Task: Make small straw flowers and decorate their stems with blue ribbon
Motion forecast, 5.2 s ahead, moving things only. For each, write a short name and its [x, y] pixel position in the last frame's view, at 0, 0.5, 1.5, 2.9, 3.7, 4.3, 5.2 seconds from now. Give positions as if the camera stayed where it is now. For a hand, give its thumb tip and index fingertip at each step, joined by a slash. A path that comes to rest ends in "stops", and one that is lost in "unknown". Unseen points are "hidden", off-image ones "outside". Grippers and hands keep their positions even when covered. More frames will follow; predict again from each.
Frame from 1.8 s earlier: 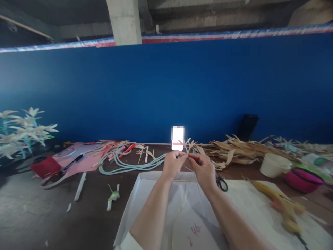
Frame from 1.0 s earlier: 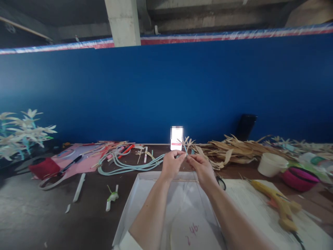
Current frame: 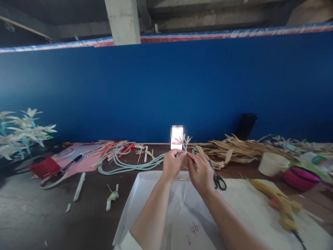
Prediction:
light blue ribbon: hidden hidden hidden [188, 168] [194, 174] [191, 173] [196, 164]

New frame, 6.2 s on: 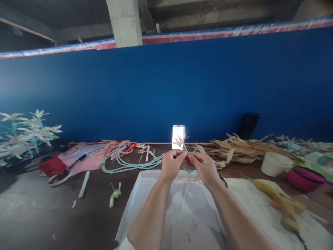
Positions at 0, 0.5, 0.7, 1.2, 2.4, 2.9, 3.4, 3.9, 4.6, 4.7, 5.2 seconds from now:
right hand: [188, 154]/[185, 155] [188, 154]/[188, 157] [188, 154]/[187, 157] [191, 153]/[187, 156] [193, 153]/[191, 155] [191, 154]/[190, 155] [192, 156]/[190, 155] [195, 150]/[190, 150] [187, 154]/[186, 157] [189, 155]/[188, 157] [190, 154]/[189, 155]

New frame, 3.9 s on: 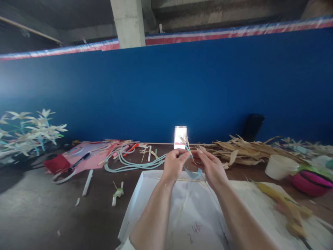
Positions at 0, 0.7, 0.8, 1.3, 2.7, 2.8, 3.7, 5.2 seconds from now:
light blue ribbon: [194, 174] [191, 175] [191, 175] [192, 176] [192, 176] [191, 176] [189, 186] [190, 191]
right hand: [198, 151]/[192, 151] [190, 155]/[189, 158] [192, 156]/[190, 158] [193, 155]/[191, 156] [191, 155]/[187, 155] [191, 155]/[186, 154] [193, 156]/[192, 155] [193, 155]/[191, 154]

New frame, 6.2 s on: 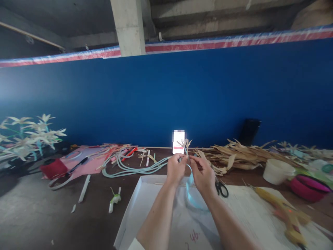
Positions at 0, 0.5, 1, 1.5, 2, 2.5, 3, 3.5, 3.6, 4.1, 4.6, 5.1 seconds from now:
straw flower sprig on wire stem: [188, 156] [189, 161] [189, 164] [188, 166] stops
light blue ribbon: [189, 193] [189, 195] [189, 196] [189, 197] [187, 199] stops
left hand: [187, 156]/[188, 158] [187, 161]/[188, 164] [188, 164]/[188, 167] [186, 167]/[187, 168] [186, 168]/[186, 169] [186, 168]/[186, 169] [189, 171]/[187, 170] [190, 170]/[188, 169] [188, 169]/[187, 169] [187, 169]/[187, 170] [185, 167]/[185, 169] [185, 167]/[186, 168]
right hand: [193, 160]/[191, 156] [190, 160]/[188, 161] [190, 162]/[190, 164] [188, 164]/[187, 166] [187, 165]/[187, 167] [187, 165]/[188, 169] [188, 165]/[191, 168] [191, 164]/[190, 165] [192, 162]/[187, 163] [188, 166]/[188, 168] [188, 167]/[190, 171] [187, 165]/[190, 170]

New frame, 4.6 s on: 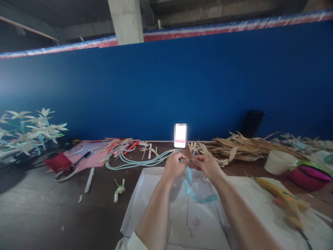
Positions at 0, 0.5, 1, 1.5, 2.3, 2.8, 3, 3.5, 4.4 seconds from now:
right hand: [191, 159]/[192, 163] [190, 157]/[192, 162] [190, 157]/[194, 161] [190, 157]/[194, 161] [193, 152]/[194, 159] [190, 157]/[191, 162] stops

